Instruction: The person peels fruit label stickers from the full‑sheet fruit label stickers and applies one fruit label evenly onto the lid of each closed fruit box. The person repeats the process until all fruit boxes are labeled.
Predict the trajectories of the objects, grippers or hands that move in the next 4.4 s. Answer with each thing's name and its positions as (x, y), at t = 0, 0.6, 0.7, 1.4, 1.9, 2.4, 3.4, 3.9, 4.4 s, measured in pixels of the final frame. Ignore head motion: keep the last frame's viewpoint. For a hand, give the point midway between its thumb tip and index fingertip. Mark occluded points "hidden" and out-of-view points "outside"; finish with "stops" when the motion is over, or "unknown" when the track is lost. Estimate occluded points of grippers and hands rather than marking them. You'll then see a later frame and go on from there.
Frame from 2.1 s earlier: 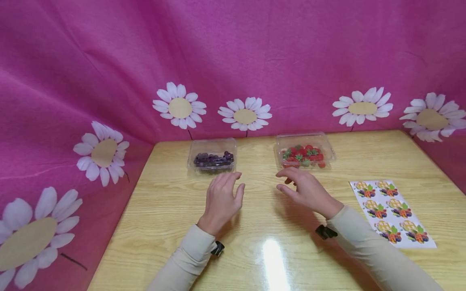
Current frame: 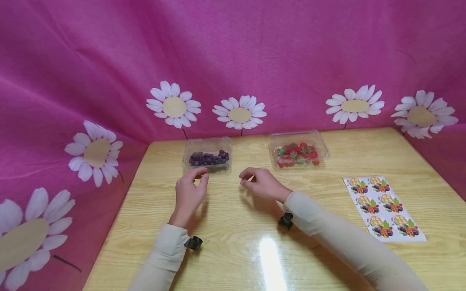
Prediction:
left hand: (212, 170) (200, 168) (200, 168) (191, 166) (187, 164) (185, 163) (187, 163) stops
right hand: (243, 179) (239, 174) (239, 174) (238, 167) (236, 166) (235, 163) stops

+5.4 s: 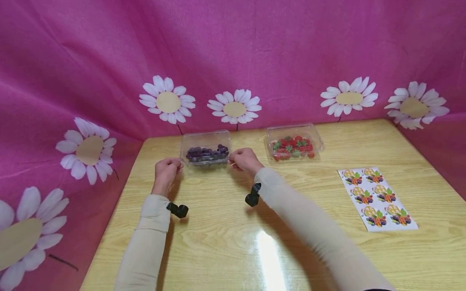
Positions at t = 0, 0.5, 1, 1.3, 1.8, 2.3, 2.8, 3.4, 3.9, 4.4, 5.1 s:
clear plastic box of purple grapes: (206, 150) (214, 151) (226, 153) (234, 156) (242, 158) (246, 161) (252, 167) (259, 174) stops
left hand: (186, 159) (193, 160) (204, 163) (211, 166) (218, 170) (222, 174) (227, 181) (234, 188) stops
right hand: (232, 157) (242, 157) (255, 161) (264, 166) (272, 169) (277, 172) (281, 178) (288, 184) stops

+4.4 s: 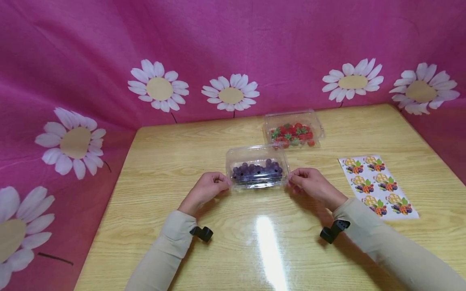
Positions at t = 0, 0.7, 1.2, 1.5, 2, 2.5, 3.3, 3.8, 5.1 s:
left hand: (233, 183) (233, 183) (223, 177) stops
right hand: (288, 178) (288, 177) (294, 173) (297, 173) (306, 170) (328, 163) (360, 156) (375, 154) (373, 172)

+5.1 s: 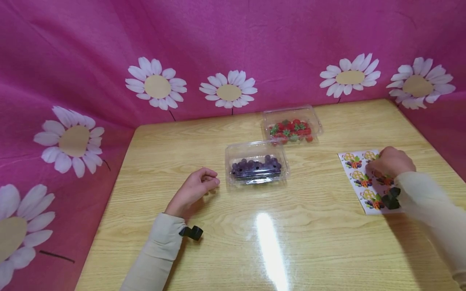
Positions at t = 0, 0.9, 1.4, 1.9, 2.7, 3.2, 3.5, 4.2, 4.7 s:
sheet of fruit label stickers: (375, 180) (375, 180) (375, 180) (376, 180) (372, 175) (369, 170) (372, 170) (377, 170) (383, 160)
right hand: (370, 167) (371, 168) (373, 167) (372, 168) (375, 152) (378, 151) (379, 149) (382, 147) (387, 136)

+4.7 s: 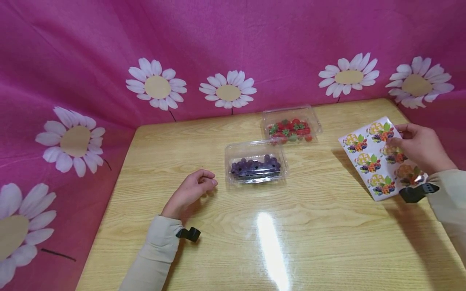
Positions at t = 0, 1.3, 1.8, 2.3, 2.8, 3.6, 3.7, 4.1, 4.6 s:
sheet of fruit label stickers: (382, 158) (363, 145) (352, 144) (336, 146) (321, 153) (290, 171) (287, 173) (282, 175) (278, 178)
left hand: (219, 178) (214, 175) (214, 173) (209, 165) (213, 160) (232, 159) (236, 159) (249, 161) (267, 167)
right hand: (386, 135) (365, 122) (353, 124) (338, 127) (323, 133) (291, 152) (289, 154) (283, 157) (276, 161)

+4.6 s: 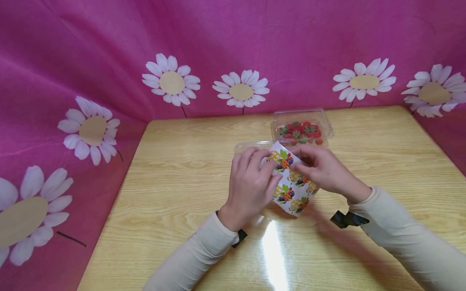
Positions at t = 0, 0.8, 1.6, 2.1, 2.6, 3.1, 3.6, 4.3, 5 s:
sheet of fruit label stickers: (289, 179) (286, 180) (288, 178) (285, 176) (281, 175) (282, 174) (281, 174) (284, 178) (282, 177)
right hand: (288, 162) (283, 167) (289, 173) (288, 174) (282, 176) (284, 176) (285, 174) stops

